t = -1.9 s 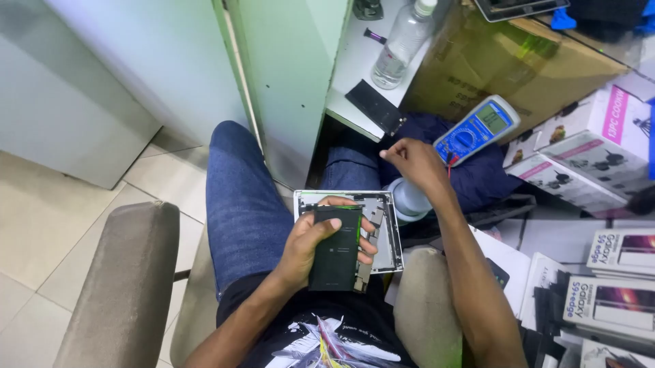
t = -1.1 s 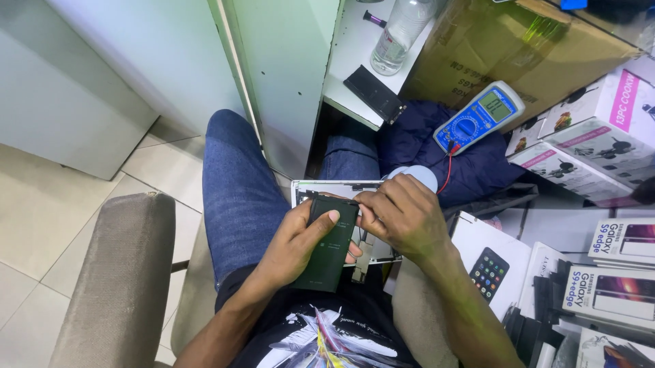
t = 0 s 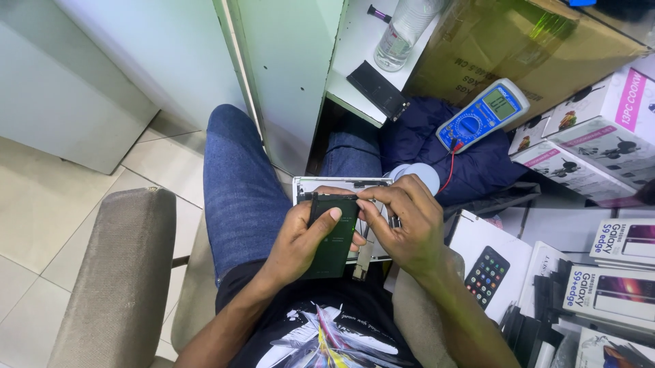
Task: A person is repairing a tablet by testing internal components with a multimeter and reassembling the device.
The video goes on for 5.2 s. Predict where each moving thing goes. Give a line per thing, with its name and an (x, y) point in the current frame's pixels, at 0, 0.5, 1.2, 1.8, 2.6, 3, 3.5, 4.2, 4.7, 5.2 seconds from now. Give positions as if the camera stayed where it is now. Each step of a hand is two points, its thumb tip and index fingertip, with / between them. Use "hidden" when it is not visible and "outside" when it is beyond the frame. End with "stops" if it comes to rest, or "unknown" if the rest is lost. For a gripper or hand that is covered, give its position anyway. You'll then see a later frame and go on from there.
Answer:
black battery with exposed circuit strip: (329, 235) (340, 220) (338, 210) (335, 211) (343, 212) (327, 200) (336, 202) (341, 194) (320, 190) (328, 232)
strip of black tape: hidden hidden hidden hidden hidden hidden hidden hidden (337, 240) (388, 195)
left hand: (344, 208)/(364, 210) (343, 203)/(357, 176) (347, 204)/(358, 172) (348, 203)/(360, 178) (353, 212)/(361, 174) (330, 187)/(336, 154) (346, 201)/(353, 168) (349, 195)/(357, 161) (323, 172)/(329, 146) (341, 207)/(355, 180)
right hand: (362, 196)/(360, 190) (357, 195)/(353, 191) (357, 193)/(353, 189) (357, 192)/(358, 193) (366, 190)/(367, 189) (351, 196)/(350, 189) (351, 185)/(353, 181) (346, 206)/(349, 205) (346, 246)/(347, 247) (373, 197)/(391, 206)

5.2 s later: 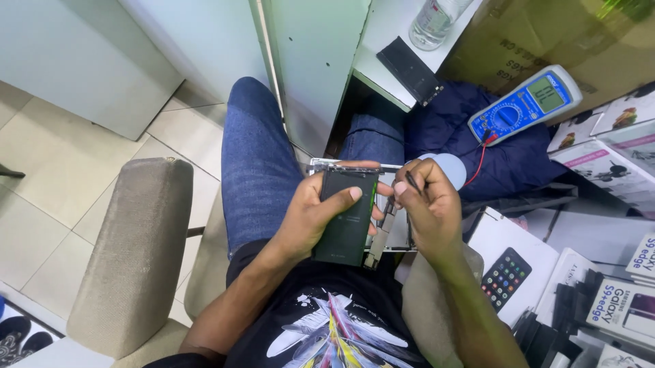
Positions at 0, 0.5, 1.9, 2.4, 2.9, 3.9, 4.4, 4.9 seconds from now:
black battery with exposed circuit strip: (345, 217) (344, 224) (356, 226) (354, 229) (361, 230) (366, 244) (368, 248) (369, 242)
strip of black tape: (413, 183) (398, 182) (409, 194) (400, 193) hidden hidden hidden hidden
left hand: (361, 191)/(379, 163) (364, 205)/(387, 171) (375, 208)/(395, 182) (377, 206)/(394, 187) (388, 206)/(398, 201) (389, 204)/(388, 217) (391, 209)/(389, 231) (382, 207)/(378, 225)
right hand: (397, 184)/(415, 195) (406, 189)/(423, 198) (400, 193)/(402, 186) (397, 190)/(396, 189) (402, 186)/(397, 194) (407, 190)/(407, 220) (407, 196)/(413, 225) (430, 188)/(405, 194)

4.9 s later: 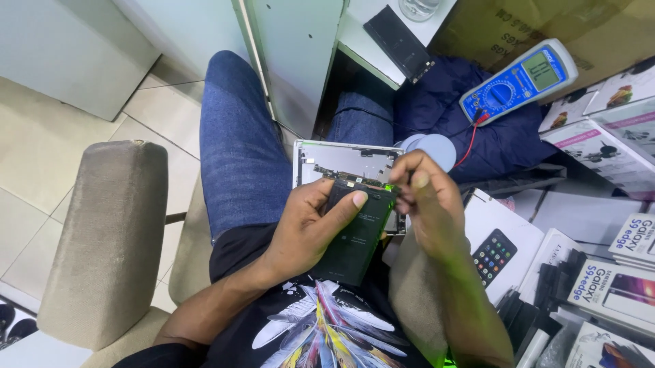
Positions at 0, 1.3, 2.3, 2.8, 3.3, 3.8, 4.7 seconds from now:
strip of black tape: hidden (400, 157) (429, 149) (430, 144) (423, 161) (415, 149) hidden
left hand: (368, 194)/(364, 213) (364, 188)/(369, 190) (366, 185)/(385, 172) (361, 196)/(389, 165) (358, 197)/(388, 170) (356, 198)/(385, 168) (366, 198)/(373, 188)
right hand: (420, 173)/(394, 179) (413, 162)/(404, 155) (426, 154)/(420, 135) (445, 144)/(419, 121) (433, 150)/(424, 147) (422, 150)/(417, 132) (378, 173)/(378, 192)

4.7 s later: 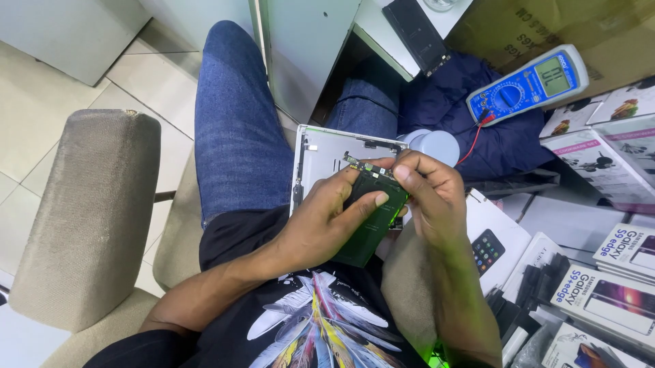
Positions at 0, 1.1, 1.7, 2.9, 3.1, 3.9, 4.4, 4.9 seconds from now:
black battery with exposed circuit strip: (366, 215) (371, 219) (368, 219) (358, 148) (354, 147) (355, 139) (353, 141) (348, 140)
left hand: (385, 191)/(391, 180) (386, 204)/(396, 154) (380, 198)/(385, 144) (370, 118)/(373, 89) (369, 117)/(370, 92) (370, 109)/(363, 107) (369, 113)/(373, 112) (364, 110)/(365, 109)
right hand: (396, 165)/(393, 184) (408, 175)/(405, 195) (433, 162)/(397, 183) outside outside outside outside outside

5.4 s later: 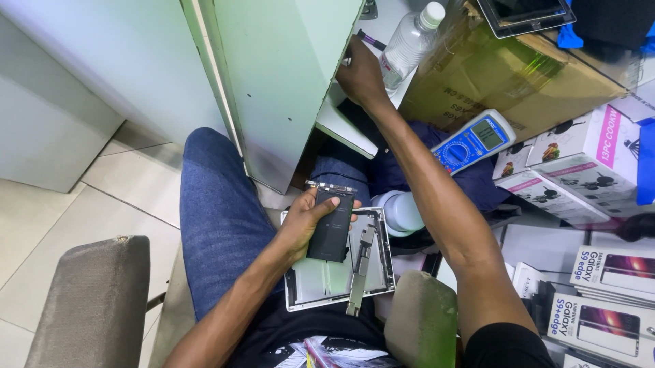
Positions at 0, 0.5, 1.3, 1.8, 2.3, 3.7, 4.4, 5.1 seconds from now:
black battery with exposed circuit strip: (331, 224) (330, 225) (330, 227) (330, 227) (330, 227) (340, 213) (333, 212) (358, 192)
black flat battery: (355, 117) (355, 117) (355, 117) (355, 117) (355, 117) (368, 119) (421, 99) (417, 81)
left hand: (340, 198)/(339, 196) (337, 197)/(346, 189) (338, 196)/(345, 192) (341, 196)/(345, 197) (339, 194)/(344, 196) (351, 195)/(351, 186) (334, 192)/(342, 195) (372, 177)/(369, 172)
right hand: (326, 57)/(334, 44) (330, 66)/(326, 56) (341, 66)/(336, 54) (342, 74)/(337, 71) (347, 72)/(332, 57) (405, 130)/(409, 121) (444, 111)/(444, 104) (381, 185)/(378, 170)

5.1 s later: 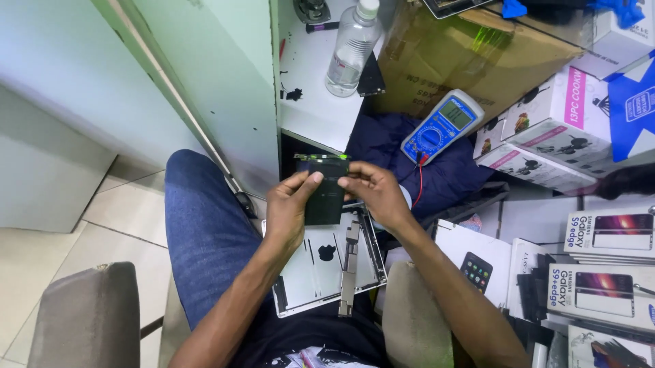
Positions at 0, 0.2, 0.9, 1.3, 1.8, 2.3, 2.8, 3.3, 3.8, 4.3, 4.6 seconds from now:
black battery with exposed circuit strip: (324, 191) (326, 192) (329, 167) (341, 140) (328, 129) stops
red multimeter test lead: (421, 183) (421, 183) (421, 183) (421, 183) (421, 183) (425, 189) (431, 209) (413, 202) (418, 199) (444, 206) (454, 210)
black multimeter test lead: hidden hidden hidden hidden hidden hidden (420, 174) (404, 179) (416, 178) (407, 198) (409, 200)
left hand: (324, 174)/(323, 169) (325, 175)/(324, 170) (317, 179)/(314, 162) (314, 152)/(306, 136) (312, 163)/(307, 143) (365, 195)/(374, 191) (358, 183)/(362, 178) (407, 189)/(396, 189) (422, 205)/(414, 197) (433, 168)/(432, 175) (433, 181)/(433, 185)
right hand: (340, 181)/(337, 167) (341, 179)/(335, 170) (360, 162)/(358, 156) (363, 162)/(362, 160) (342, 174)/(336, 164) (418, 193)/(422, 197) (425, 183)/(422, 188) (439, 170)/(424, 170) (438, 183)/(429, 179) (430, 220)/(413, 218) (421, 205)/(428, 200)

